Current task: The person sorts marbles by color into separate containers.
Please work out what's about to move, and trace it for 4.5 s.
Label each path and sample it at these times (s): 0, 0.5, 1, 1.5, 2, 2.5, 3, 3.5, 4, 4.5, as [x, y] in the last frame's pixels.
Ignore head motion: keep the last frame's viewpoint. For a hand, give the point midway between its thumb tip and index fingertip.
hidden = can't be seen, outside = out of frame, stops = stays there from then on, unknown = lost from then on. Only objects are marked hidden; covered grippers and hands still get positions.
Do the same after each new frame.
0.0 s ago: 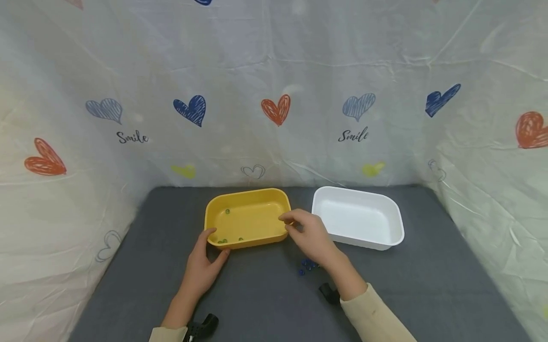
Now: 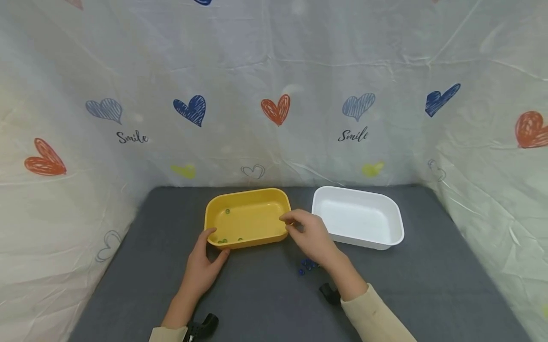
right hand: [281, 224] [294, 237] [310, 248] [317, 255] [321, 258] [323, 261] [322, 261] [322, 261] [320, 260] [315, 256]

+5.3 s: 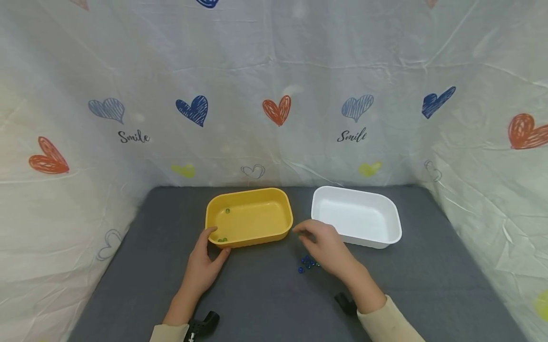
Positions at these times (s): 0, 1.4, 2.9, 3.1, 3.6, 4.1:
green glass marble: [299, 234] [272, 221] [268, 232] hidden hidden hidden
right hand: [294, 236] [269, 220] [271, 222] [275, 223] [290, 235] [305, 248]

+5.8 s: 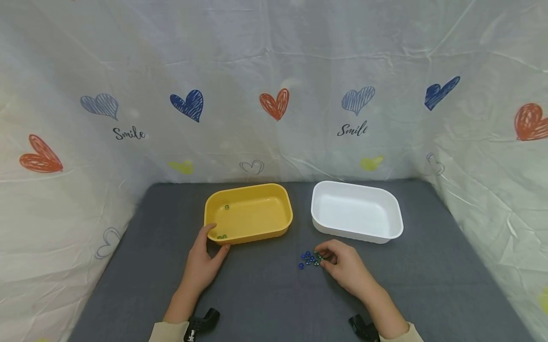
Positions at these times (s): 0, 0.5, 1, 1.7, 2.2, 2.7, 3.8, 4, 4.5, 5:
green glass marble: [320, 257] [320, 256] [317, 253] [297, 241] [282, 230] [274, 219] [267, 216] [266, 216] [252, 232] [252, 232]
right hand: [316, 258] [316, 257] [312, 254] [293, 243] [279, 229] [273, 218] [265, 215] stops

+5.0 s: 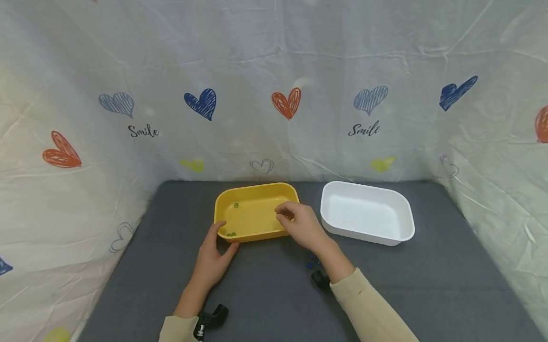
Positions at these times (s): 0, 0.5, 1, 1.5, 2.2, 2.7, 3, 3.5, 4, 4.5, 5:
green glass marble: hidden hidden hidden hidden [322, 251] [322, 249] [323, 249] [323, 249] [320, 245] [314, 238] [301, 225]
right hand: [274, 215] [279, 218] [291, 225] [303, 234] [316, 246] [319, 248] [319, 250] [318, 250] [315, 245] [306, 238] [292, 224]

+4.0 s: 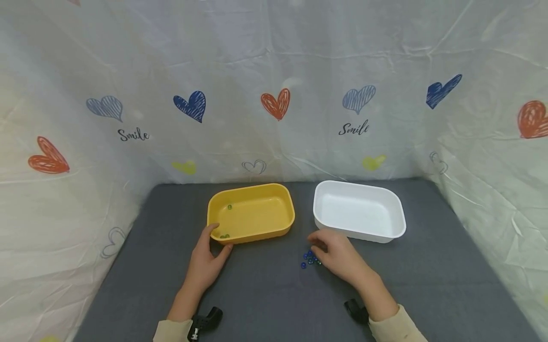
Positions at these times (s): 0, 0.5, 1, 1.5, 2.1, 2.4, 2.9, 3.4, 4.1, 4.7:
green glass marble: [312, 244] [304, 237] [288, 224] [278, 217] [274, 216] [236, 235] stops
right hand: [308, 245] [299, 238] [285, 224] [274, 217] [271, 216] [272, 217] [273, 217] [276, 220] [297, 234] [310, 246]

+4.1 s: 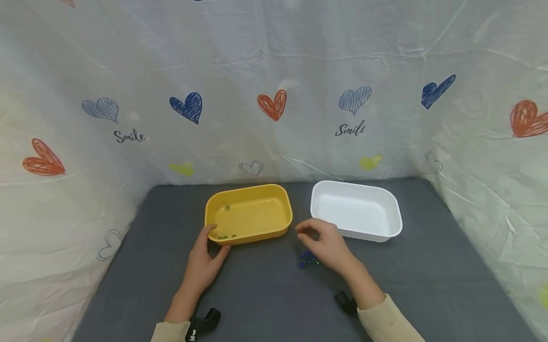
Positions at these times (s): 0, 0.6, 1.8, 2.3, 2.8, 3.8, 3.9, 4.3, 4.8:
green glass marble: hidden hidden [319, 252] [316, 251] [308, 241] [277, 216] [276, 215] [274, 215] [263, 213]
right hand: [295, 235] [308, 246] [315, 253] [313, 251] [303, 243] [275, 217] stops

